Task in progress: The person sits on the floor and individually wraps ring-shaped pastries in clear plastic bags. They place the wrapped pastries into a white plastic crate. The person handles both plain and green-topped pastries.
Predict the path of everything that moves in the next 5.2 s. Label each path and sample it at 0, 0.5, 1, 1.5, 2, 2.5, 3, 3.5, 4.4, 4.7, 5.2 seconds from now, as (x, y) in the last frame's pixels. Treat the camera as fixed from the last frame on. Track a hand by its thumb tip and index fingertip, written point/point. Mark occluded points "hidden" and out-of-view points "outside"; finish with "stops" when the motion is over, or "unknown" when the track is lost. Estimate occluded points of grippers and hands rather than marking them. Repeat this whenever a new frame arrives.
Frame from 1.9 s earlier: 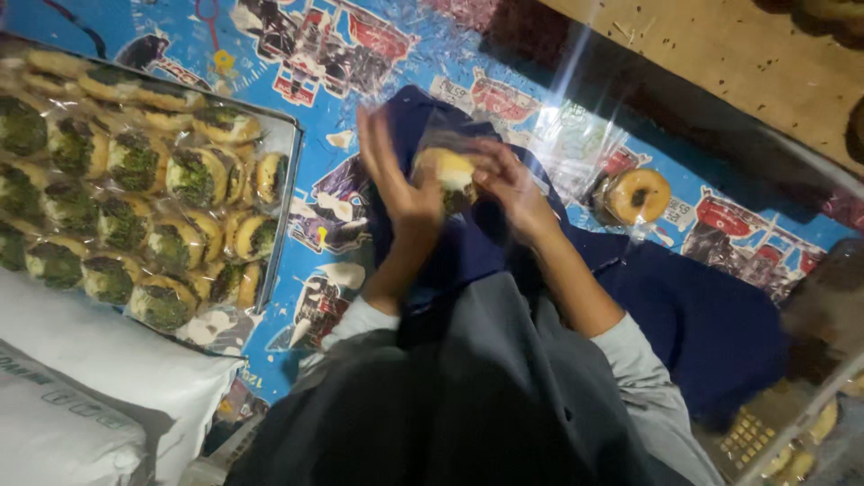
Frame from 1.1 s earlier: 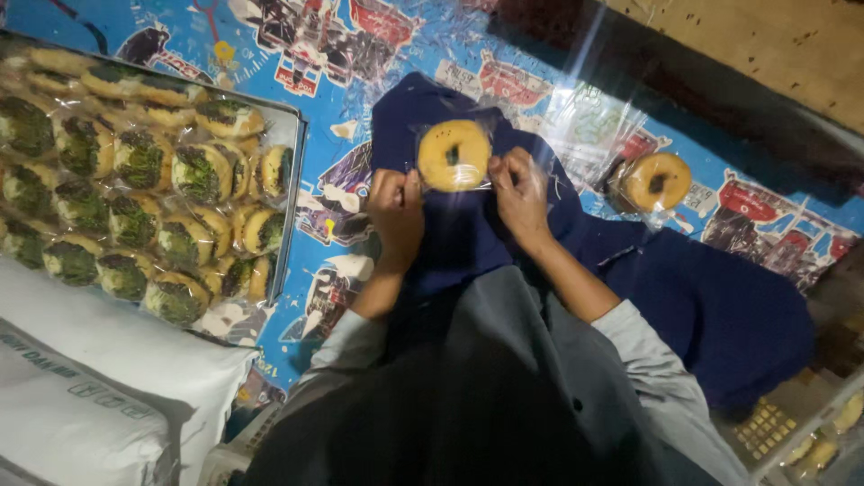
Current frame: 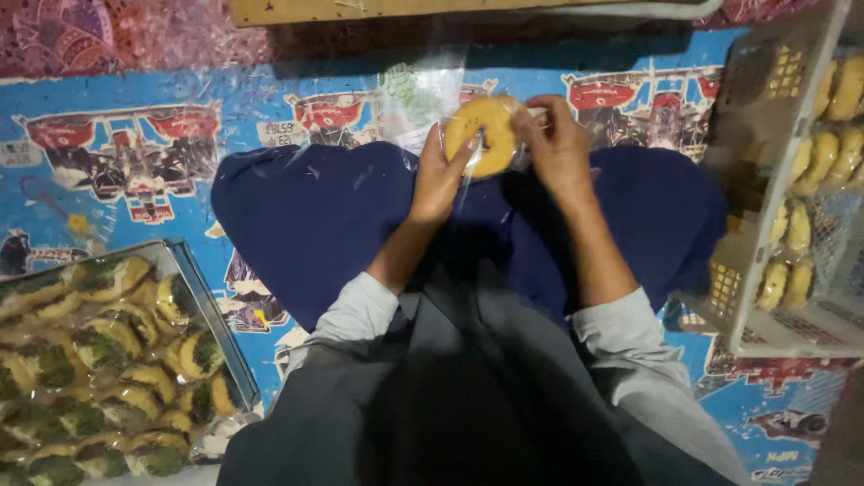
wrapped ring pastry: (482, 136) (534, 111) (486, 144) (493, 135) (477, 169) (498, 158) (496, 152) (463, 144) outside outside (863, 309)
pair of wrapped ring pastries: hidden hidden (520, 109) hidden hidden hidden hidden (509, 130) outside outside outside
left hand: (472, 142)/(464, 119) (500, 101)/(494, 92) (484, 149)/(474, 138) (477, 159)/(461, 151) (462, 184)/(464, 173) (474, 155)/(453, 154) (474, 148)/(454, 143) (437, 138)/(460, 118) (747, 272)/(754, 231) (709, 274)/(722, 248) (705, 271)/(723, 252)
right hand: (540, 111)/(541, 108) (545, 105)/(542, 105) (511, 111)/(506, 107) (554, 89)/(553, 85) (471, 136)/(463, 130) (523, 119)/(540, 143) (525, 125)/(525, 125) (593, 145)/(590, 127) outside (801, 296)/outside (724, 289)/(784, 272)

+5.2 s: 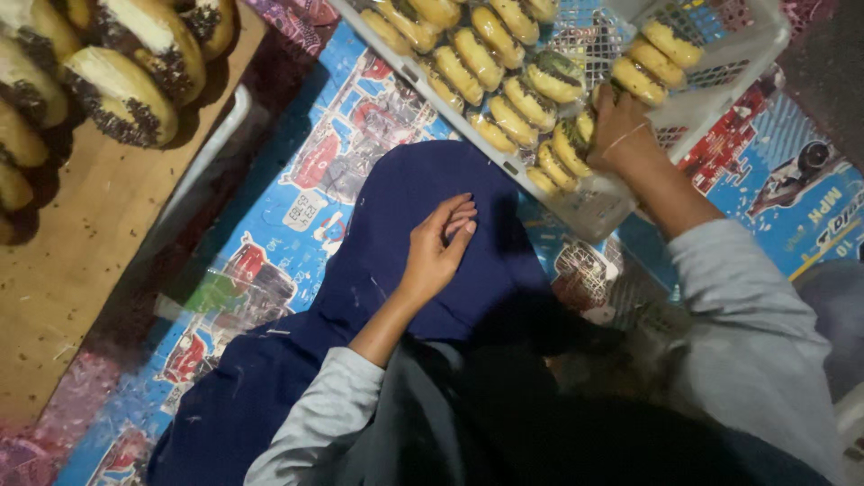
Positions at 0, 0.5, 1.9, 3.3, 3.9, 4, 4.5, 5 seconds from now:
left hand: (472, 221)/(469, 193) (464, 224)/(464, 198) (459, 219)/(459, 194) (458, 219)/(461, 195) (453, 222)/(455, 196) stops
right hand: (591, 145)/(613, 82) (593, 140)/(604, 102) (653, 83)/(672, 67) (611, 124)/(627, 115) (556, 174)/(570, 143) (553, 176)/(559, 166) (547, 163)/(545, 148) (555, 161)/(546, 154)

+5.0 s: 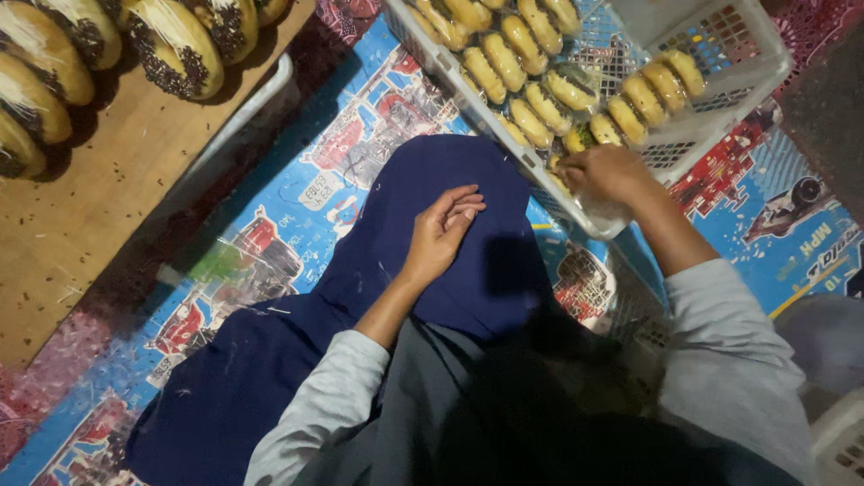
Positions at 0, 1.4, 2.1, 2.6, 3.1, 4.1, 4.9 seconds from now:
clear bag with green print: hidden hidden hidden hidden (233, 280) (254, 273) (118, 315)
left hand: (470, 213)/(474, 189) (457, 227)/(458, 206) (256, 279)/(228, 271) (259, 277)/(244, 276) (207, 294)/(199, 277) (254, 273)/(248, 265) (160, 322)/(134, 328)
right hand: (572, 169)/(564, 162) (603, 97)/(624, 60) (310, 250)/(299, 227) (269, 266)/(274, 241) (248, 260)/(236, 261) (231, 255)/(231, 233) (154, 309)/(103, 287)

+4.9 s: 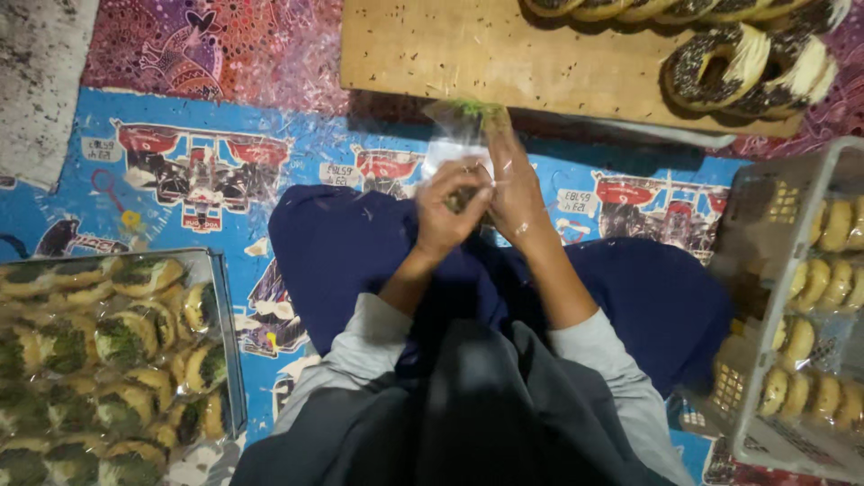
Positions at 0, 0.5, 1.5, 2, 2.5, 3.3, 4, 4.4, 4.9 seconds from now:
clear bag with green print: (463, 139) (434, 70) (397, 104) (376, 63) (397, 142) (400, 135) (326, 224) (281, 308) (277, 304)
ring pastry with sprinkles and cream: (556, 5) (556, 5) (437, 138) (415, 100) (411, 140) (411, 132) (328, 219) (287, 314) (283, 309)
left hand: (478, 181)/(469, 165) (407, 52)/(404, 50) (369, 98)/(408, 47) (390, 119)/(424, 78) (357, 77)/(360, 81) (439, 160)/(425, 150) (372, 227)/(365, 210) (298, 262)/(302, 250) (295, 272)/(299, 260)
right hand: (474, 163)/(489, 114) (540, 32)/outside (442, 168)/(482, 104) (434, 136)/(462, 74) (434, 161)/(455, 109) (444, 138)/(463, 90) (392, 209)/(391, 173) (322, 275)/(318, 265) (366, 204)/(364, 182)

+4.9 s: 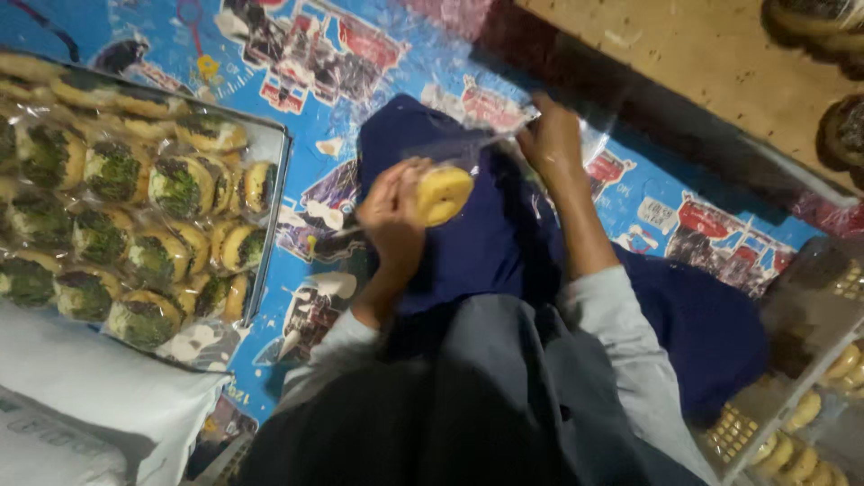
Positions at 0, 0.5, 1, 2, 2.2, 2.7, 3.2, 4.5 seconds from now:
clear bag with green print: (440, 186) (445, 181) (447, 181) (597, 196) stops
ring pastry with sprinkles and cream: (440, 194) (443, 190) (447, 181) (597, 196) stops
clear bag with green print: hidden hidden hidden (568, 142) (578, 126) (639, 102) (665, 38) (658, 60)
ring pastry with sprinkles and cream: (813, 16) (813, 16) (813, 16) (813, 16) (813, 16) (813, 16) (813, 16) (646, 52)
left hand: (410, 167)/(416, 156) (383, 148)/(422, 149) (402, 188)/(408, 203) (564, 145)/(573, 138) (584, 126)/(582, 84) (648, 146)/(656, 117) (649, 19)/outside (633, 139)/(632, 113)
right hand: (498, 126)/(502, 102) (477, 163)/(456, 159) (480, 162)/(490, 179) (608, 140)/(620, 142) (596, 139)/(595, 133) (637, 130)/(675, 88) (784, 49)/outside (637, 107)/(719, 49)

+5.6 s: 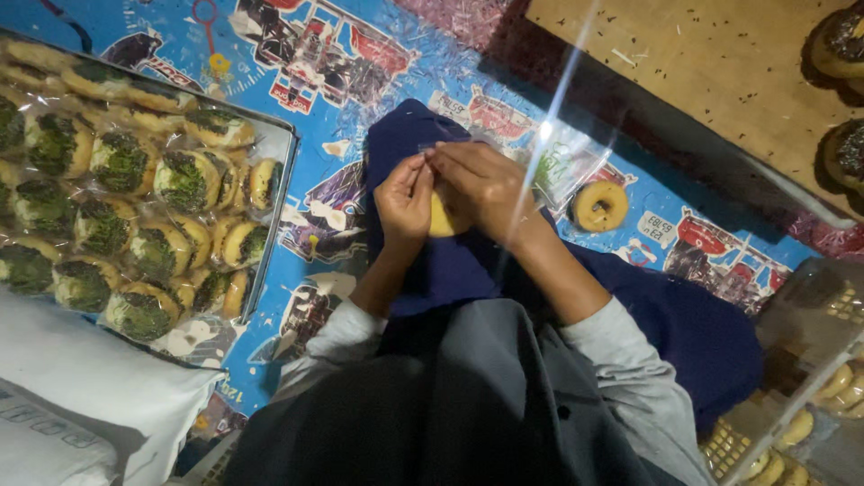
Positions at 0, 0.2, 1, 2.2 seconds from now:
clear bag with green print: (447, 196) (454, 199) (468, 187) (599, 225)
ring pastry with sprinkles and cream: (447, 207) (454, 204) (469, 194) (600, 225)
left hand: (428, 168)/(431, 157) (436, 175)/(440, 167) (438, 164)/(450, 161) (559, 150)/(573, 140)
right hand: (447, 181)/(438, 159) (468, 157)/(465, 130) (504, 165)/(492, 155) (632, 213)/(636, 209)

